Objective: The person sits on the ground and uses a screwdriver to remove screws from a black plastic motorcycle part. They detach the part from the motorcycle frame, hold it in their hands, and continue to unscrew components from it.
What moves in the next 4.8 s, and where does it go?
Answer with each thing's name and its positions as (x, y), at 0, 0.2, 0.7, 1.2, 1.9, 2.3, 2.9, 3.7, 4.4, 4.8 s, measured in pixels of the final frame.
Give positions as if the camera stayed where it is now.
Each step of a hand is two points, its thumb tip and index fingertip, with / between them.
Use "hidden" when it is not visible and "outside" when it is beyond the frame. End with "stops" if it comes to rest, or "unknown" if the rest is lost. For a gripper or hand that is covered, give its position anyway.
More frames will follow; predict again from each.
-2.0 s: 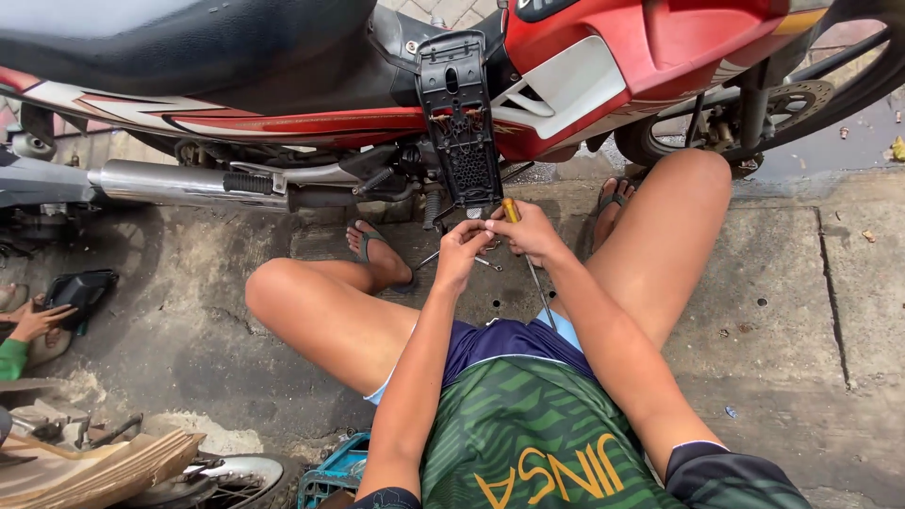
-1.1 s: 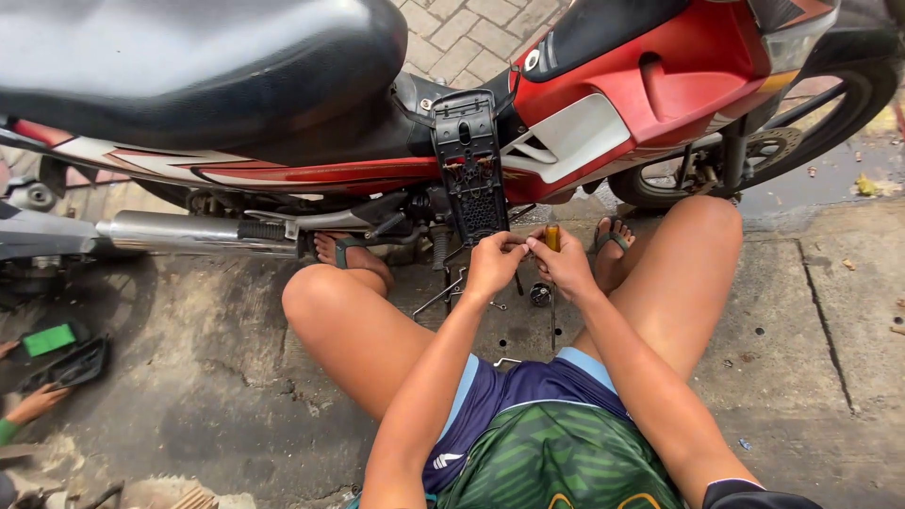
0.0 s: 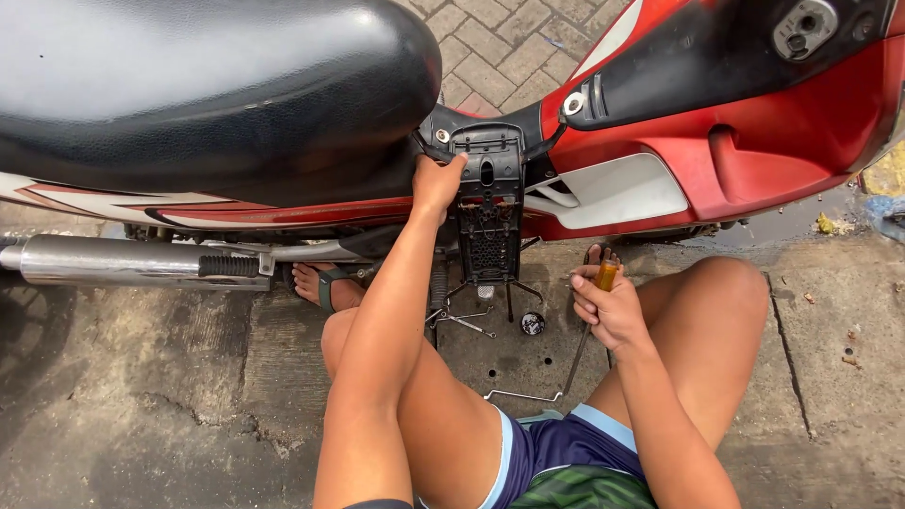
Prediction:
black plastic motorcycle rack with metal brackets: (488, 201) (489, 204) (488, 211) (473, 241) (491, 237) (489, 238) (488, 237) (491, 234) (499, 229) (503, 229)
screwdriver with amber handle: (593, 315) (588, 318) (563, 265) (506, 227) (531, 230) (529, 229) (527, 231) (531, 232) (541, 240) (546, 238)
left hand: (462, 155)/(433, 155) (463, 158)/(439, 162) (472, 212)/(442, 183) (464, 256)/(434, 210) (484, 261)/(452, 213) (487, 259)/(454, 211) (487, 260)/(457, 213) (487, 240)/(470, 210) (502, 254)/(475, 205) (502, 255)/(479, 205)
right hand: (573, 279)/(573, 273) (571, 281)/(570, 276) (521, 241)/(524, 232) (452, 213)/(454, 208) (477, 213)/(478, 208) (477, 215)/(478, 209) (477, 220)/(475, 211) (487, 217)/(487, 211) (492, 216)/(491, 211) (495, 218)/(495, 213)

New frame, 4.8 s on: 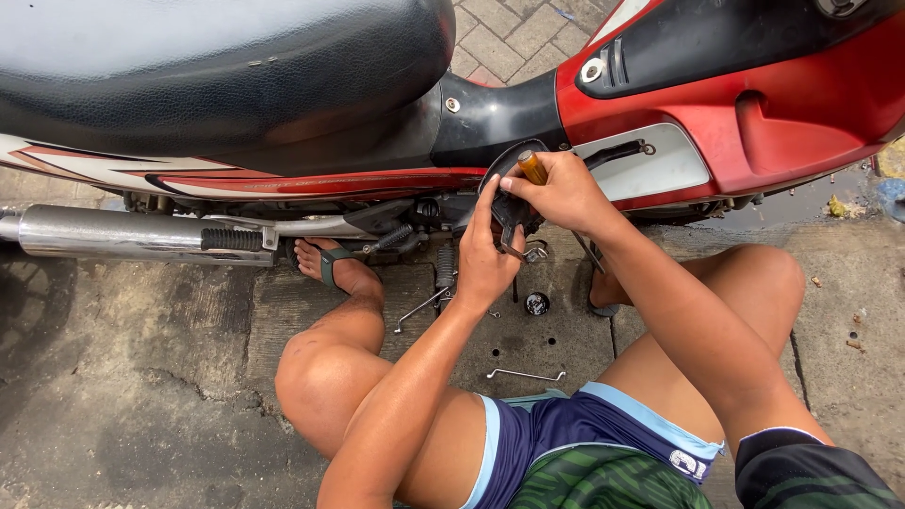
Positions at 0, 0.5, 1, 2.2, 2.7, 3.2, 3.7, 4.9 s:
screwdriver with amber handle: (561, 209) (598, 139) (548, 198) (555, 189) (556, 191) (555, 193) (551, 193) (552, 187)
right hand: (509, 188)/(509, 183) (551, 69)/(580, 70) (509, 187)/(510, 182) (507, 194)/(509, 178) (506, 192)/(508, 178) (507, 190)/(504, 179) (505, 192)/(507, 179) (496, 180)/(496, 169)

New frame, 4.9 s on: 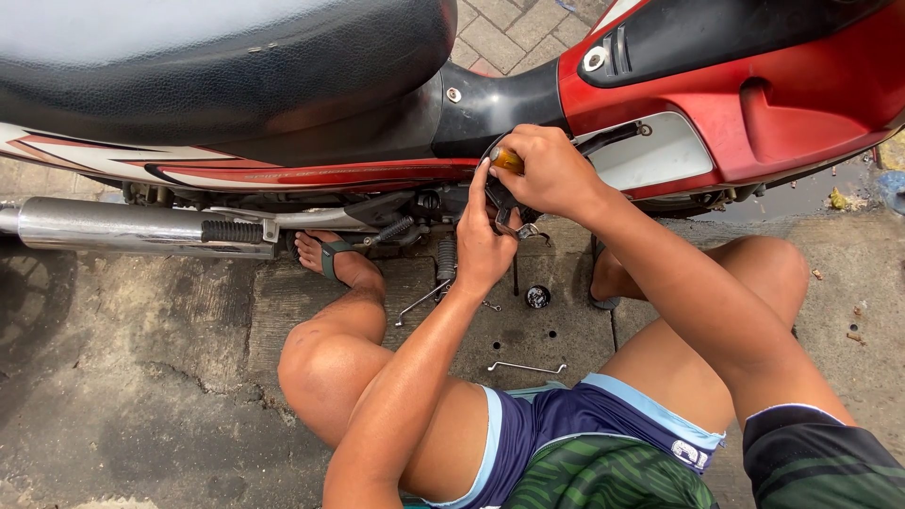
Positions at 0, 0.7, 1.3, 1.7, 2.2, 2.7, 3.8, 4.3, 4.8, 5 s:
black plastic motorcycle rack with metal brackets: (505, 194) (501, 197) (501, 196) (502, 195) (519, 177) (531, 189) (528, 187) (526, 187) (522, 187) (517, 185)
screwdriver with amber handle: (554, 175) (561, 169) (565, 169) (563, 169) (575, 128) (576, 104) (557, 108) (541, 103) (532, 104) (527, 109)
small metal screw: hidden hidden hidden hidden (496, 171) (510, 183) (509, 179) stops
left hand: (508, 210)/(480, 161) (509, 212)/(473, 161) (512, 214)/(468, 161) (511, 212)/(467, 161) (510, 212)/(467, 159) (512, 199)/(483, 166) (506, 199)/(480, 165) (502, 199)/(477, 166) (498, 197)/(472, 166) (494, 195)/(467, 164)
right hand: (498, 168)/(498, 157) (502, 171)/(505, 158) (500, 175)/(506, 162) (503, 174)/(508, 161) (516, 99)/(551, 74) (602, 41)/(598, 31) (581, 45)/(574, 40) (588, 35)/(534, 20) (521, 46)/(515, 3) (553, 43)/(504, 6)

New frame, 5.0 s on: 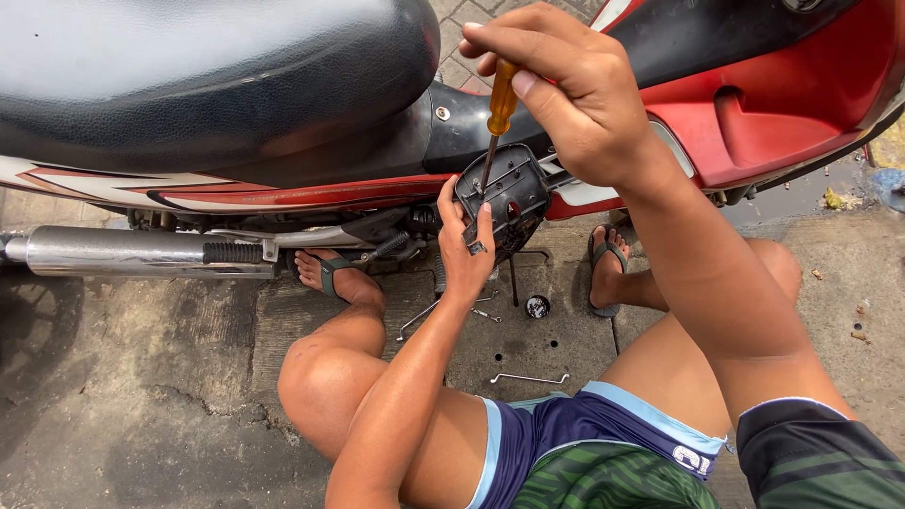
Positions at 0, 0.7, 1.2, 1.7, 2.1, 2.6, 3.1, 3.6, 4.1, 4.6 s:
right hand: (517, 65)/(469, 33) (500, 48)/(439, 36) (485, 69)/(510, 35) (473, 95)/(471, 56) (483, 92)/(447, 68) (483, 102)/(468, 50) (475, 111)/(494, 65) (485, 90)/(501, 62) (510, 83)/(478, 61) (522, 96)/(481, 67)

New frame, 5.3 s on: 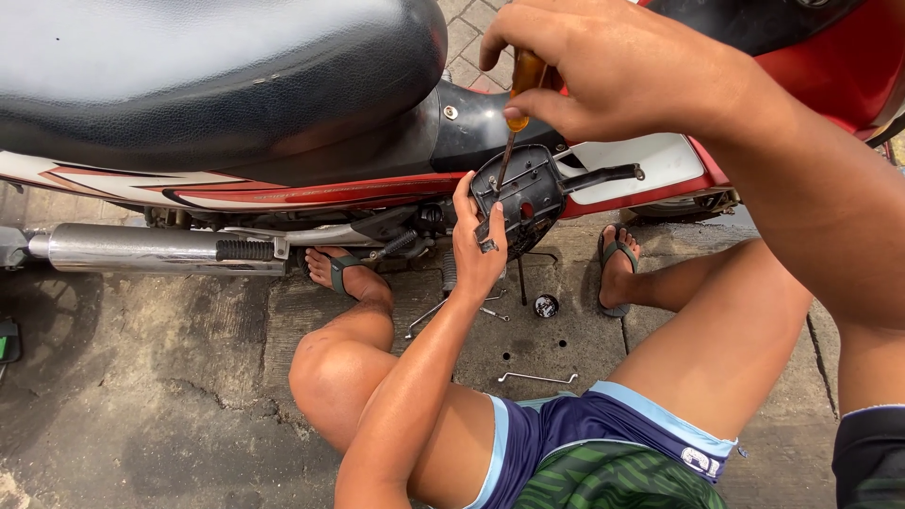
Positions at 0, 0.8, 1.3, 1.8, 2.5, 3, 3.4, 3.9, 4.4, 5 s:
small metal screw: (496, 189) (496, 186) (491, 185) (493, 187) (492, 185) (499, 187) (500, 188) (506, 190) (504, 189) (516, 193)
left hand: (496, 205)/(472, 173) (493, 203)/(470, 174) (489, 203)/(466, 174) (493, 204)/(469, 174) (490, 202)/(465, 174) (498, 205)/(473, 174) (499, 205)/(474, 174) (503, 207)/(478, 175) (501, 206)/(477, 174) (512, 209)/(490, 175)
right hand: (518, 108)/(497, 71) (513, 74)/(524, 58) (520, 91)/(499, 56) (510, 94)/(493, 51) (514, 93)/(486, 48) (516, 97)/(477, 35) (498, 91)/(508, 47) (527, 70)/(482, 33) (511, 77)/(499, 43) (517, 68)/(519, 29)

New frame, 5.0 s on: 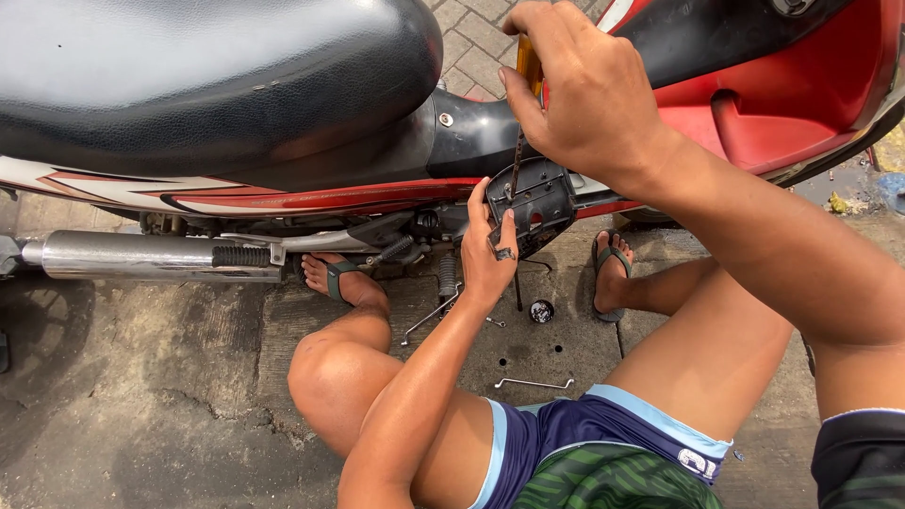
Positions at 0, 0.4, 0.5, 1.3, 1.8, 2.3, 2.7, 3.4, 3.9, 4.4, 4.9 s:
screwdriver with amber handle: (525, 120) (521, 108) (522, 107) (524, 116) (527, 91) (524, 102) (524, 104) (524, 104) (518, 110) stops
small metal screw: (511, 194) (503, 192) (503, 192) (498, 191) stops
right hand: (511, 74)/(512, 36) (525, 64)/(500, 43) (525, 64)/(502, 44) (519, 82)/(516, 47) (535, 46)/(528, 20) (528, 64)/(519, 34) (527, 67)/(518, 35) (529, 65)/(520, 36) (527, 81)/(507, 50) (516, 74)/(504, 60) (522, 78)/(485, 18)

